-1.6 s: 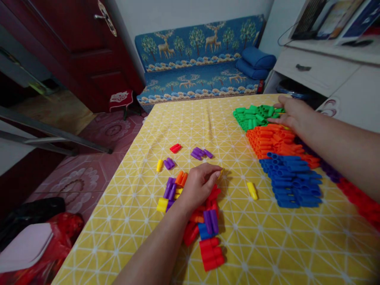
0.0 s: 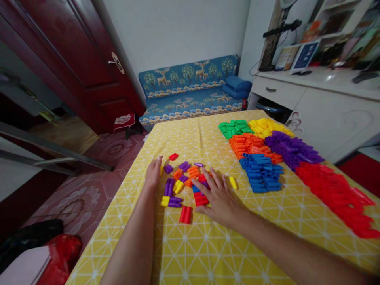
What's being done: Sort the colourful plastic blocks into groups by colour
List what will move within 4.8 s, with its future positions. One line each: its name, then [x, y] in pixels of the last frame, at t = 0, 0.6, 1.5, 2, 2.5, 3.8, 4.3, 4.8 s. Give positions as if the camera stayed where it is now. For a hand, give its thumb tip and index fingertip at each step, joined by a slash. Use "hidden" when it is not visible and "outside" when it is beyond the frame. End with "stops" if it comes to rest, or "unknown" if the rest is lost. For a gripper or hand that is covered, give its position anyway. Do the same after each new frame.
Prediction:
single purple block: [199, 165] [204, 145] stops
purple double block: hidden [197, 168] [206, 173] [206, 173] [206, 173] [229, 163] hidden hidden
small red block: hidden [190, 175] [214, 154] [346, 169] hidden hidden hidden hidden
left hand: [162, 155]/[166, 157] [187, 167]/[186, 160] [195, 173]/[195, 171] stops
right hand: [196, 211]/[192, 183] [192, 173]/[190, 161] [216, 160]/[217, 155] [353, 176]/[350, 173] [353, 192]/[340, 182] [229, 166]/[226, 159] unknown

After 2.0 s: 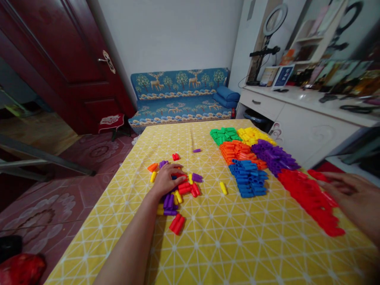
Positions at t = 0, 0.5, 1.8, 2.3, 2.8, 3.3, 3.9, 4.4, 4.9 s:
purple double block: [197, 177] [197, 177] [220, 168] hidden hidden hidden hidden hidden hidden
orange double block: [153, 167] [153, 167] [153, 167] [153, 167] [153, 167] [153, 167] [165, 170] hidden hidden
left hand: [185, 177]/[185, 174] [185, 177]/[185, 175] [187, 180]/[184, 174] [187, 179]/[185, 174] [187, 179]/[185, 174] [174, 167]/[175, 166] [170, 171]/[174, 166] [185, 160]/[188, 152] [197, 160]/[200, 161]
right hand: [323, 180]/[320, 178] [323, 195]/[313, 186] [219, 171]/[217, 164] unknown

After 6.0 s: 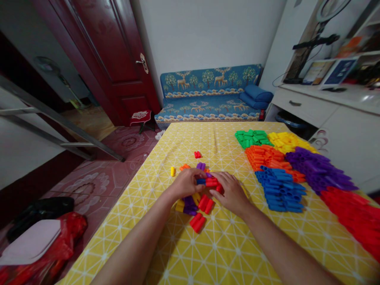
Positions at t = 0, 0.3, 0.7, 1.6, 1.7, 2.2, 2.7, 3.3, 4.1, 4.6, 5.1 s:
single yellow block: [247, 193] [247, 193] [247, 193] [247, 193] [247, 193] [247, 193] [247, 193] [247, 193] [247, 193] [222, 183] [206, 177]
blue double block: [201, 181] [206, 181] [193, 176] hidden hidden hidden [191, 171] [191, 171] [191, 171] hidden hidden
joined red blocks: [212, 183] [216, 182] [222, 175] [217, 179] [217, 182] [216, 183] [222, 185] [358, 194] hidden hidden hidden
red double block: [206, 204] [206, 204] [206, 204] [208, 174] [209, 176] hidden hidden [220, 183] [220, 183] [220, 183] [210, 182]
red double block: hidden hidden [226, 193] [226, 193] [226, 193] [226, 193] [226, 193] [226, 193] [226, 193] [223, 192] [220, 188]
left hand: [202, 186]/[206, 179] [208, 185]/[211, 180] [197, 182]/[204, 177] [206, 176]/[202, 174] [208, 177]/[204, 175] [209, 181]/[210, 182] [210, 181]/[216, 179] [211, 183]/[217, 179] [210, 183]/[216, 183] [200, 173]/[206, 168] [199, 180]/[205, 168]
right hand: [214, 189]/[209, 175] [215, 184]/[211, 172] [223, 176]/[218, 171] [220, 180]/[218, 176] [220, 180]/[217, 176] [212, 187]/[212, 176] [217, 187]/[215, 175] [347, 197]/[349, 186] [356, 193]/[351, 181] [217, 192]/[218, 171] [211, 185]/[204, 171]

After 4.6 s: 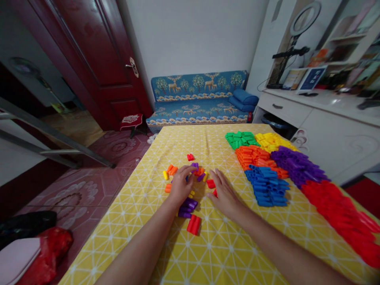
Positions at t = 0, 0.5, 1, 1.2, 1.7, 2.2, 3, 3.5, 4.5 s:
single yellow block: [214, 184] [198, 179] hidden hidden hidden hidden [213, 182] [213, 182] [210, 184]
red double block: [211, 184] [203, 183] [205, 181] [204, 181] [202, 181] [198, 182] stops
red double block: [216, 192] [213, 188] [209, 184] [210, 185] [211, 187] [213, 190] stops
orange plastic block: [200, 171] [197, 174] [194, 176] [198, 176] [202, 178] [201, 174] [259, 148] hidden hidden
left hand: [193, 176]/[199, 170] [192, 183]/[198, 170] [197, 177]/[199, 174] [197, 174]/[201, 173] [199, 175]/[201, 168] [196, 176]/[205, 171] [199, 177]/[204, 170] [188, 172]/[188, 162] [193, 177]/[196, 175]
right hand: [210, 193]/[210, 172] [204, 186]/[197, 173] [204, 184]/[199, 170] [201, 181]/[198, 170] [202, 181]/[200, 177] [204, 178]/[206, 177] [256, 152]/[257, 142] [213, 182]/[212, 166] [210, 186]/[202, 177]

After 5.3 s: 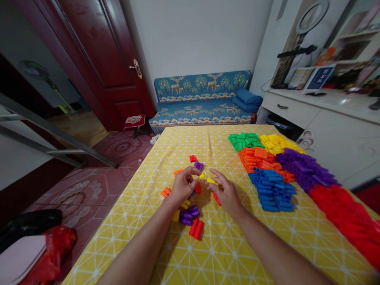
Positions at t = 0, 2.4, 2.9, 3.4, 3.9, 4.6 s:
red double block: [196, 229] [196, 229] [200, 226] [206, 208] [211, 196] [215, 191]
blue double block: hidden hidden [189, 191] [196, 185] [202, 180] [190, 177]
left hand: [199, 180]/[199, 175] [209, 190]/[211, 190] [180, 161]/[186, 164] [178, 167]/[181, 167] [204, 185]/[208, 175] [212, 195]/[216, 183]

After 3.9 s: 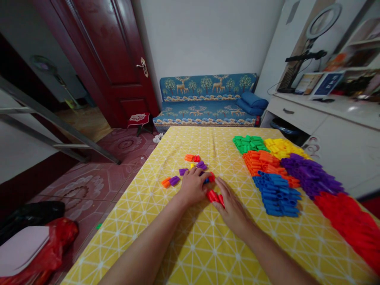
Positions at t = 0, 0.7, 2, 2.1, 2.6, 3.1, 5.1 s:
red double block: [214, 196] [219, 192] [374, 211] hidden hidden hidden hidden
blue double block: [207, 180] [195, 177] [195, 177] [195, 177] [195, 177] [195, 177] hidden
red double block: [211, 177] [211, 177] [211, 177] [211, 177] [211, 177] [212, 174] [211, 188]
red double block: [221, 200] [228, 198] [227, 201] [227, 201] [227, 201] [227, 201] outside
left hand: [208, 186]/[213, 176] [216, 196]/[221, 184] [215, 188]/[218, 190] stops
right hand: [216, 199]/[217, 178] [222, 198]/[218, 185] [378, 214]/[373, 204] [378, 218]/[372, 209] [373, 220]/[367, 213] unknown

